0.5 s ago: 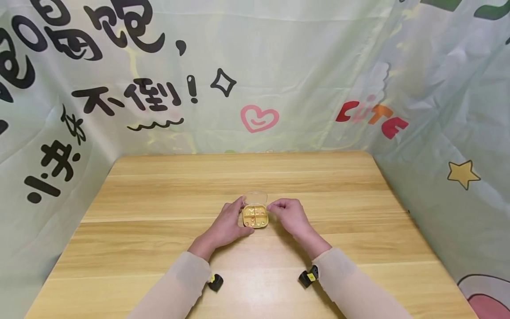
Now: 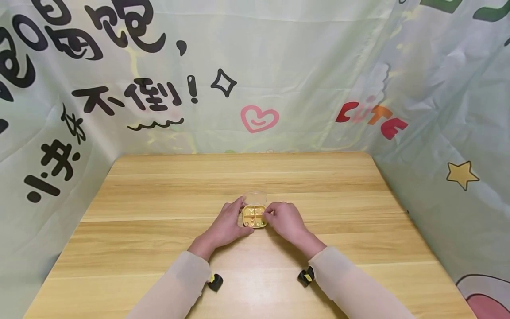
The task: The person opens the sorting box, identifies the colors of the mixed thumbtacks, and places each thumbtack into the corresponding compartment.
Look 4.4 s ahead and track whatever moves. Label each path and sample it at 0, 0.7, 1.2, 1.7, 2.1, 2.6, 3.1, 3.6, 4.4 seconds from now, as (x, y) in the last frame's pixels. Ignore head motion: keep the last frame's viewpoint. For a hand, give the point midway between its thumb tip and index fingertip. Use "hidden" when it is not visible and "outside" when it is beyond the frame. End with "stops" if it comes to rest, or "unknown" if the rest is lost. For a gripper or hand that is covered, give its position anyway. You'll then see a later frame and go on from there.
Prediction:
right hand: (268, 218) (267, 219) (272, 210) (275, 196) (273, 194) (269, 206) (267, 211) (264, 215) (264, 215)

